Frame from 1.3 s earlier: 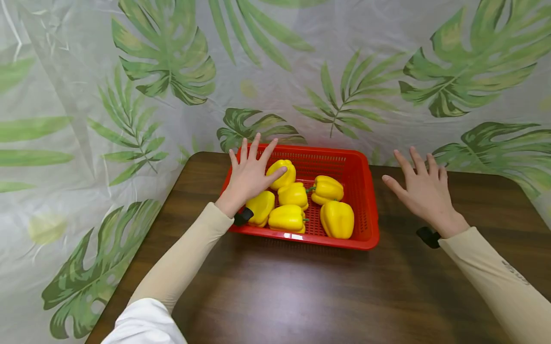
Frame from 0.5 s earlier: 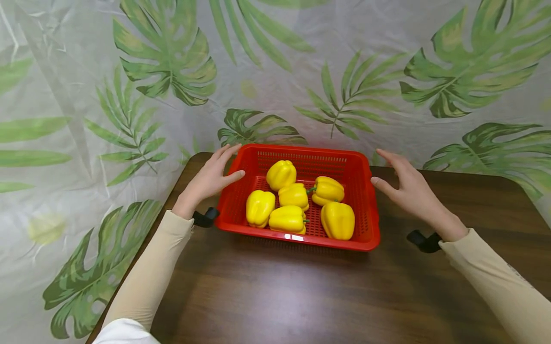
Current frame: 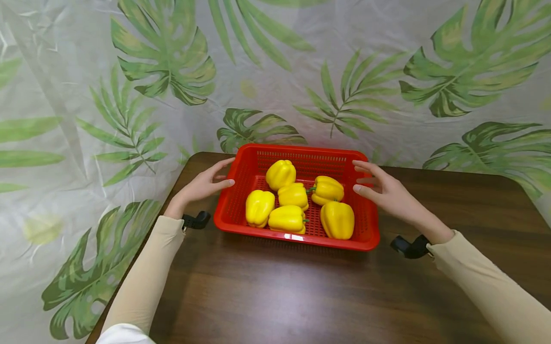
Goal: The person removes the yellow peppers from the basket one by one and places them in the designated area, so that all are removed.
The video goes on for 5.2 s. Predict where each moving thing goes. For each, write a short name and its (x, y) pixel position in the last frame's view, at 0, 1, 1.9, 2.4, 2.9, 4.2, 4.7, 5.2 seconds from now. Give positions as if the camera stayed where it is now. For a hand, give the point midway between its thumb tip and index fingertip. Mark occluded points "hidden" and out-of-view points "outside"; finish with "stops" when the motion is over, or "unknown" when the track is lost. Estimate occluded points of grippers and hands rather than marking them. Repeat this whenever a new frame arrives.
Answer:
yellow bell pepper: (337, 220) (337, 220) (333, 220) (330, 219) (327, 210) (355, 187) (371, 182) (387, 178)
right hand: (356, 175) (334, 199) (328, 212) (326, 212) (329, 201) (366, 173) (383, 169) (402, 165)

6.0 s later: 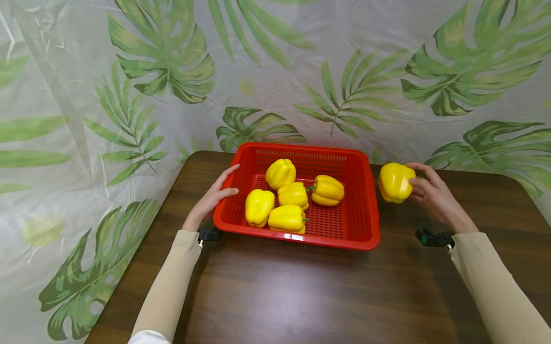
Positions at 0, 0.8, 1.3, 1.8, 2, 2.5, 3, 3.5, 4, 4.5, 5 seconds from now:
right hand: (410, 172) (403, 180) (405, 182) (413, 175) (418, 171) (405, 165) (374, 156) (342, 157) (332, 169) (328, 181) (325, 185)

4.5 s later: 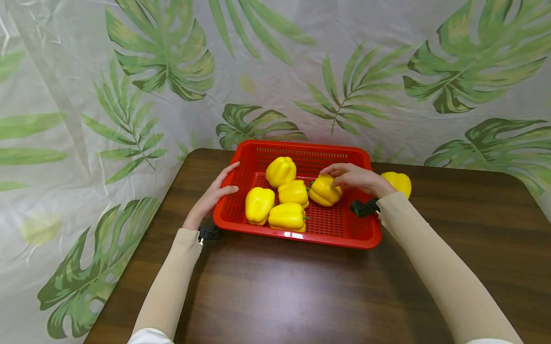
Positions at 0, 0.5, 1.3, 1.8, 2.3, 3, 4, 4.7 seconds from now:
yellow bell pepper: (325, 190) (324, 191) (322, 190) (324, 181) (337, 173) (365, 166) (412, 171) (435, 181)
right hand: (329, 179) (326, 184) (323, 182) (328, 172) (343, 163) (375, 155) (422, 162) (446, 173)

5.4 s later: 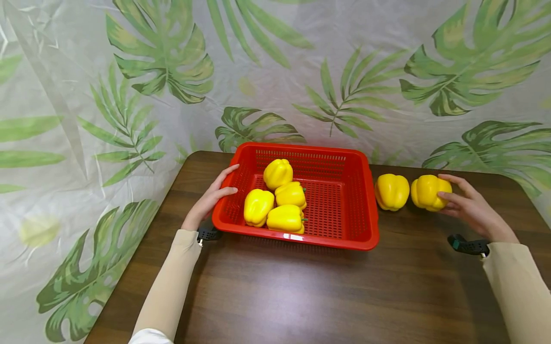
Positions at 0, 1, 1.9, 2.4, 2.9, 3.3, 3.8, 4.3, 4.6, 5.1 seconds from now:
right hand: (441, 185) (429, 188) (442, 180) (441, 172) (411, 164) (379, 160) (341, 158) (316, 168) (306, 178) (300, 189)

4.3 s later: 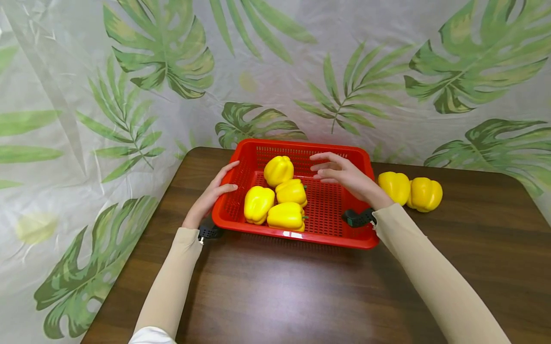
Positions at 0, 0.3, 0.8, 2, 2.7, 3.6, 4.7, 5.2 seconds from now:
yellow bell pepper: (291, 192) (291, 192) (291, 192) (300, 189) (305, 187) (315, 176) (351, 171) (370, 170)
right hand: (318, 165) (307, 176) (301, 187) (301, 183) (305, 181) (317, 168) (355, 162) (376, 161)

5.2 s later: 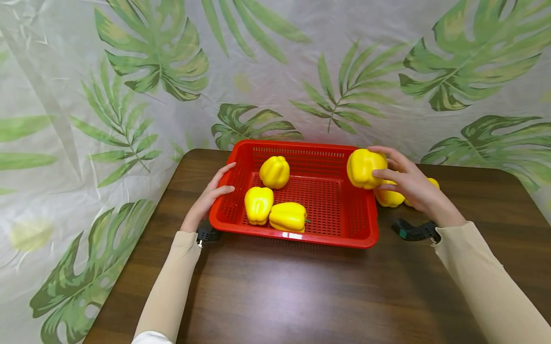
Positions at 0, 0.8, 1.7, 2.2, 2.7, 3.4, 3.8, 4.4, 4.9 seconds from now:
yellow bell pepper: (367, 169) (401, 174) (438, 180) (460, 185) (463, 192) (457, 196) stops
right hand: (372, 159) (408, 167) (446, 172) (470, 176) (471, 182) (460, 186) (459, 185) (473, 172) (442, 164)

